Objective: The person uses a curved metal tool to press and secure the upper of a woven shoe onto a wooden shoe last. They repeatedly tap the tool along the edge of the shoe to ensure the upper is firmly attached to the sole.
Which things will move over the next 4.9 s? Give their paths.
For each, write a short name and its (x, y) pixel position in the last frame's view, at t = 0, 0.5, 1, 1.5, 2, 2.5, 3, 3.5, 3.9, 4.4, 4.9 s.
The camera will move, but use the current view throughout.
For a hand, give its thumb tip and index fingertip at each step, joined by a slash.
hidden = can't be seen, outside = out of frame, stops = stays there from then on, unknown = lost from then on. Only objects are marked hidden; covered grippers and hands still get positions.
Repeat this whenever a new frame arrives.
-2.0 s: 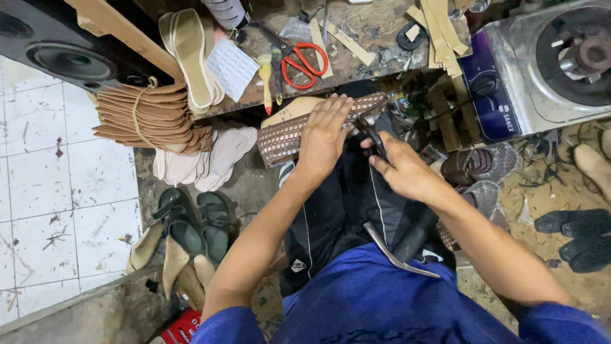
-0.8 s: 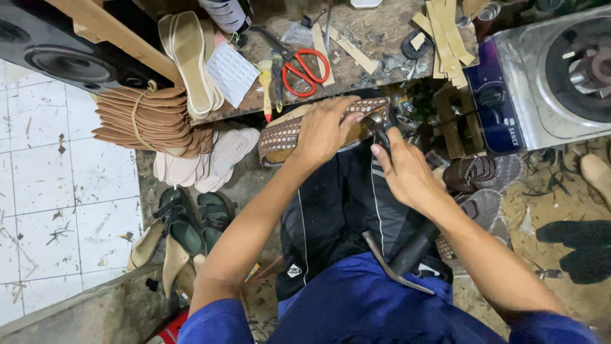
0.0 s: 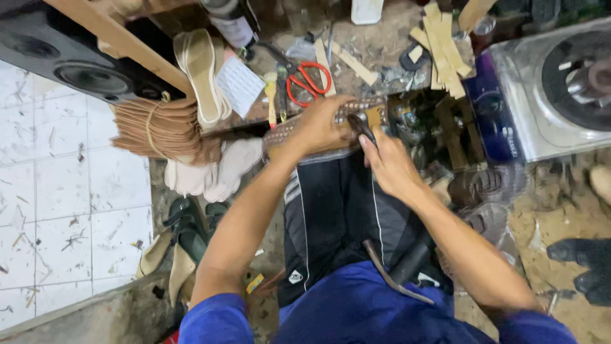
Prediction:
brown woven shoe on wooden last: (325, 129) (306, 145) (319, 165) (325, 171) (321, 165) (319, 147) (320, 146) (323, 144) (321, 140) (342, 172) (312, 134)
dark metal lasting pincers: (367, 136) (371, 164) (340, 210) (347, 225) (337, 211) (321, 191) (327, 189) (339, 213) (314, 187) (329, 233) (329, 233)
left hand: (354, 135)/(354, 98) (277, 154)/(256, 141) (301, 208)/(294, 185) (310, 215)/(307, 198) (306, 210)/(300, 190) (291, 191)/(286, 165) (294, 179)/(289, 158) (297, 187)/(287, 155) (291, 187)/(284, 154) (287, 198)/(285, 180) (314, 160)/(313, 143)
right hand: (365, 138)/(369, 135) (364, 160)/(360, 164) (333, 233)/(332, 222) (343, 250)/(344, 236) (331, 228)/(340, 219) (320, 206)/(327, 200) (328, 205)/(336, 196) (321, 213)/(322, 202) (310, 199)/(320, 192) (356, 147)/(350, 140) (344, 208)/(352, 189)

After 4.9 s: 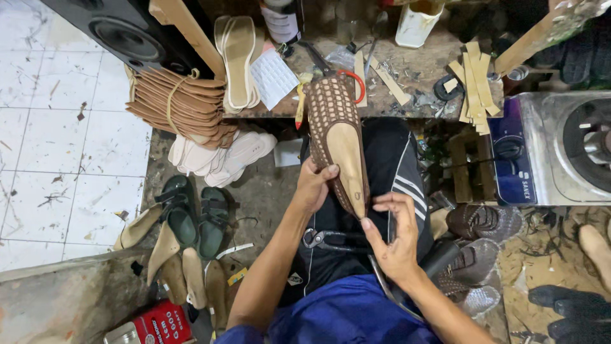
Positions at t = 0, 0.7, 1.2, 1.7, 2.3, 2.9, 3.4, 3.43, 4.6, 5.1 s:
brown woven shoe on wooden last: (339, 141) (336, 144) (324, 151) (347, 145) (355, 148) (398, 143) (397, 152) (397, 152) (403, 158) (404, 160)
dark metal lasting pincers: (334, 240) (321, 280) (325, 272) (325, 272) (313, 272) (433, 199) (497, 150) (496, 151) (472, 187) (482, 192)
left hand: (336, 167)/(337, 150) (333, 168)/(332, 151) (303, 139)/(323, 133) (305, 157)/(306, 139) (363, 136)/(345, 96) (432, 136)/(439, 107) (429, 149)/(440, 125) (429, 150)/(440, 125) (424, 170)/(442, 132) (432, 164)/(458, 133)
right hand: (362, 219)/(374, 202) (334, 282)/(327, 267) (372, 231)/(368, 226) (391, 188)/(389, 160) (323, 277)/(314, 241) (425, 212)/(411, 195) (442, 151)/(466, 144) (442, 152)/(466, 145) (450, 185)/(434, 193) (458, 185)/(449, 194)

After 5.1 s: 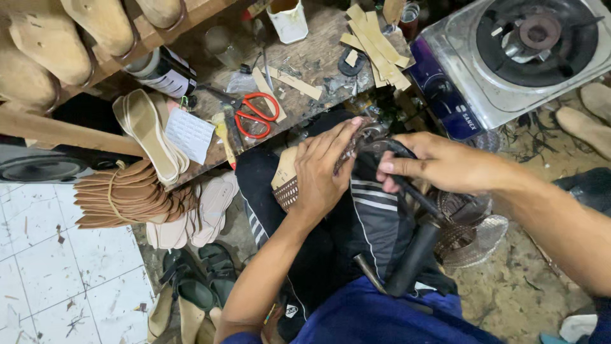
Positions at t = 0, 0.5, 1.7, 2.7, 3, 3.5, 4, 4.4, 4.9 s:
brown woven shoe on wooden last: (323, 164) (317, 163) (314, 155) (317, 164) (320, 162) (317, 161) (320, 164) stops
dark metal lasting pincers: (399, 167) (390, 144) (358, 142) (368, 139) (372, 141) (374, 135) (373, 133) (369, 135) (371, 159)
left hand: (353, 153)/(354, 117) (355, 148)/(355, 110) (338, 146)/(332, 99) (330, 144)/(321, 107) (333, 150)/(326, 109) (329, 139)/(326, 110) (329, 133)/(329, 108) (328, 130)/(331, 109) (332, 135)/(336, 110)
right hand: (384, 163)/(384, 172) (387, 158)/(398, 150) (381, 153)/(380, 141) (372, 149)/(370, 140) (388, 160)/(381, 146) (379, 147)/(381, 140) (376, 146)/(382, 138) (369, 144)/(375, 136) (360, 164)/(369, 156)

